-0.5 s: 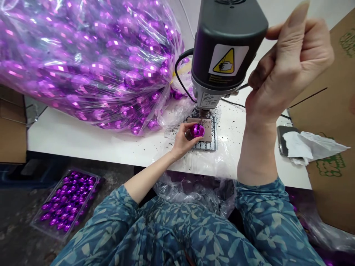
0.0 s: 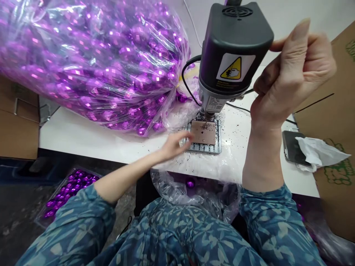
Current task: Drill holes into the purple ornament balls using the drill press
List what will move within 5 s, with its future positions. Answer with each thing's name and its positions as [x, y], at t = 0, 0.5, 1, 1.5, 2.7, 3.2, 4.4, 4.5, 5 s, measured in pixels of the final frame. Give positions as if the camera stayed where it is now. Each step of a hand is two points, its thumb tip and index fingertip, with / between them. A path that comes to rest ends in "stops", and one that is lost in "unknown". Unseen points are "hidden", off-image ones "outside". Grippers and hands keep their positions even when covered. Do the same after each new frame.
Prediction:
drill press feed lever: [254, 90] [254, 87] [254, 89] [255, 91] [256, 92] [249, 103] [255, 90] stops
purple faceted ornament ball: hidden hidden [182, 118] [190, 130] [204, 129] [204, 129] [204, 170] [197, 187] hidden
left hand: [190, 125]/[188, 117] [192, 97]/[188, 97] [178, 111]/[181, 110] [187, 121]/[193, 124] [207, 136]/[203, 124] [208, 136]/[203, 124] [207, 178]/[210, 167] [199, 203]/[208, 187] [174, 114]/[177, 109]
right hand: [330, 18]/[272, 54] [331, 16]/[271, 55] [324, 21]/[269, 55] [310, 27]/[271, 58] [313, 30]/[270, 60] [292, 86]/[257, 94] [309, 20]/[270, 54] [309, 22]/[272, 53] [321, 18]/[269, 53]

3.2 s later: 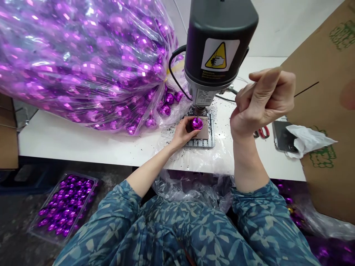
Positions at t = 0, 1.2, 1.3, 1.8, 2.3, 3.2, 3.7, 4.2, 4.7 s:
drill press feed lever: [237, 93] [242, 79] [241, 78] [241, 79] [242, 79] [243, 81] [242, 81] [237, 92] [234, 96]
purple faceted ornament ball: [197, 123] [198, 164] [192, 182] hidden hidden hidden hidden hidden hidden
purple faceted ornament ball: [166, 111] [166, 111] [166, 111] [162, 106] [183, 124] [192, 122] [198, 124] stops
left hand: [201, 130]/[196, 119] [202, 173]/[205, 161] [195, 197]/[204, 181] [166, 110]/[168, 105] [181, 119]/[184, 115] [196, 128]/[190, 117] [202, 131]/[197, 119] stops
right hand: [278, 72]/[245, 83] outside/[256, 39] outside/[258, 38] outside/[255, 38] outside/[259, 38] [297, 0]/[256, 42] outside/[255, 42] [282, 63]/[249, 76] [267, 96]/[244, 96]

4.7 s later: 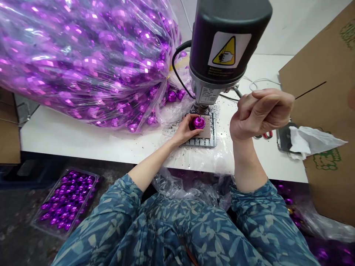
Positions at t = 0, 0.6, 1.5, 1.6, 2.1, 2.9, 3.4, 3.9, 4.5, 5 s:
drill press feed lever: [240, 95] [239, 96] [248, 81] [247, 82] [248, 82] [248, 84] [250, 79] [244, 92] [241, 95] [240, 96]
purple faceted ornament ball: [172, 96] [172, 96] [172, 91] [173, 92] [185, 116] [196, 123] [200, 122] stops
left hand: [205, 131]/[198, 118] [205, 130]/[198, 117] [173, 98]/[180, 92] [175, 97]/[180, 93] [185, 117]/[185, 109] [198, 128]/[196, 118] [201, 128]/[198, 116] [201, 127]/[196, 119] stops
right hand: [276, 96]/[250, 95] [270, 102]/[246, 100] [311, 18]/[266, 51] [311, 20]/[266, 52] [317, 20]/[267, 53] [323, 17]/[266, 53] outside/[265, 37] [296, 61]/[255, 79] [270, 96]/[247, 97] [265, 104]/[245, 102]

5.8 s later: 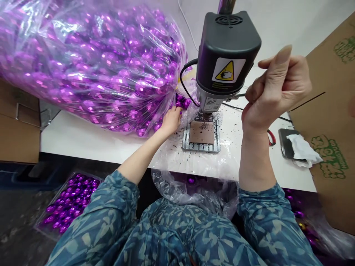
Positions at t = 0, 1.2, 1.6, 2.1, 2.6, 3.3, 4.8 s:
drill press feed lever: [246, 95] [246, 96] [246, 96] [245, 98] [241, 102] [239, 105] [246, 92]
purple faceted ornament ball: [174, 112] [194, 125] [200, 125] [203, 129] [204, 129] [203, 129] hidden
purple faceted ornament ball: hidden [176, 115] [176, 115] [176, 115] [176, 115] [176, 115] [180, 105]
left hand: [180, 116]/[183, 112] [193, 122]/[188, 117] [200, 127]/[195, 121] [207, 135]/[201, 125] [207, 135]/[201, 125] [206, 135]/[201, 125] [183, 110]/[178, 99]
right hand: [290, 50]/[258, 71] [294, 54]/[255, 72] [288, 55]/[255, 72] [289, 61]/[256, 78] [276, 92]/[251, 100] [256, 119]/[244, 114] [298, 34]/[260, 64]

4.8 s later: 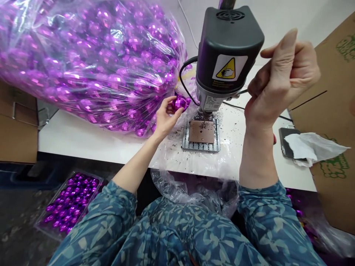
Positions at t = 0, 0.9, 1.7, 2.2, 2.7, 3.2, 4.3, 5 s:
drill press feed lever: [248, 91] [249, 92] [248, 94] [242, 102] [240, 104] [248, 91] stops
purple faceted ornament ball: [180, 104] [196, 127] [203, 128] [202, 128] [202, 128] [200, 130] hidden hidden
purple faceted ornament ball: [178, 105] [178, 105] [178, 105] [178, 105] [178, 105] [178, 105] [183, 107] [201, 127]
left hand: [183, 109]/[178, 98] [198, 128]/[193, 120] [208, 135]/[201, 123] [207, 134]/[201, 124] [207, 134]/[201, 124] [205, 134]/[197, 126] [186, 114]/[182, 101] [203, 130]/[200, 122]
right hand: [306, 28]/[263, 62] [298, 38]/[263, 64] [311, 43]/[262, 68] [276, 92]/[251, 99] [264, 113]/[247, 111] [318, 25]/[264, 57] [316, 28]/[264, 60] [307, 33]/[262, 61]

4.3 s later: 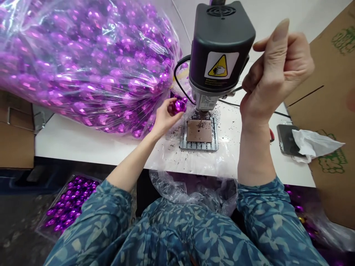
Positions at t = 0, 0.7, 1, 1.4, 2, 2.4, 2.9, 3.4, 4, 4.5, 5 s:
drill press feed lever: [243, 87] [243, 88] [243, 88] [243, 88] [243, 88] [238, 98] [236, 101] [236, 101] [242, 85] stops
purple faceted ornament ball: [179, 106] [199, 127] [193, 126] [194, 126] [201, 128] [200, 127] [200, 127] [201, 128] [185, 188] hidden hidden
purple faceted ornament ball: [183, 102] [183, 102] [183, 102] [183, 102] [183, 102] [183, 102] [183, 102] [183, 102] [183, 102] [183, 101] [189, 132]
left hand: [183, 114]/[178, 100] [200, 129]/[197, 121] [193, 125]/[189, 122] [194, 127]/[190, 121] [202, 133]/[199, 122] [203, 133]/[198, 122] [203, 133]/[199, 123] [204, 132]/[199, 123] [194, 182]/[195, 170] [186, 107]/[190, 101] [192, 138]/[190, 124]
right hand: [306, 19]/[257, 55] [297, 25]/[254, 56] [291, 25]/[253, 57] [291, 24]/[254, 56] [285, 31]/[253, 56] [278, 76]/[247, 88] [265, 101]/[244, 103] [259, 108]/[241, 106] outside/[258, 48] outside/[255, 52] [299, 15]/[258, 52]

